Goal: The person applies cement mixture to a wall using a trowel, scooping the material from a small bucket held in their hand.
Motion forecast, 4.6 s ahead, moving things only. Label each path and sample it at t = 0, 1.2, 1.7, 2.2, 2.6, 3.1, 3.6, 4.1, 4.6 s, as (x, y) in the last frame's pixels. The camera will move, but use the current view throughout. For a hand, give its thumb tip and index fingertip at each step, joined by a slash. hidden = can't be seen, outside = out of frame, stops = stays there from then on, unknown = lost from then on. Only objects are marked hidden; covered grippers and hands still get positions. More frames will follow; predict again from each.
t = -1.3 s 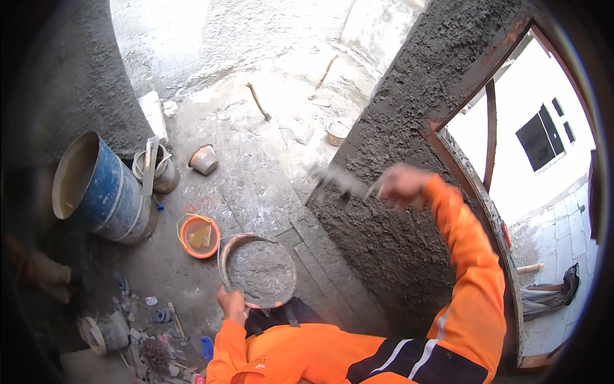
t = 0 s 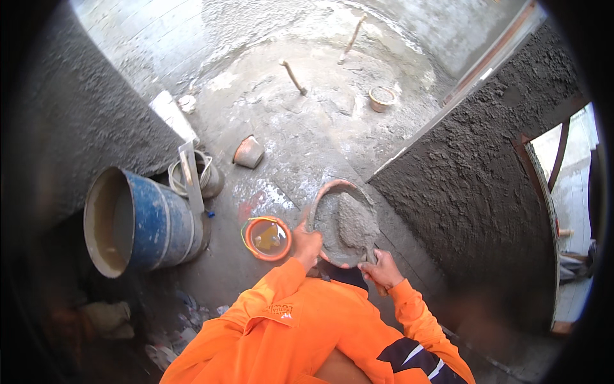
small bucket of cement mix: (342, 224) (297, 112) (293, 94) (324, 118) (325, 132) (314, 116) (311, 112) (331, 115) (333, 101)
wooden-handled trowel: (362, 233) (523, 285) (354, 117) (317, 119) (439, 111) hidden (333, 124) (331, 113) hidden
left hand: (321, 233)/(321, 218) (273, 102)/(276, 102) (273, 87)/(279, 84) (299, 106)/(305, 102) (303, 118)/(306, 120) (290, 107)/(292, 108) (289, 100)/(294, 97) (310, 102)/(314, 100) (316, 98)/(318, 98)
right hand: (362, 263)/(366, 264) (560, 213)/(547, 235) (338, 137)/(347, 140) (310, 128)/(309, 132) (407, 124)/(417, 120) unknown

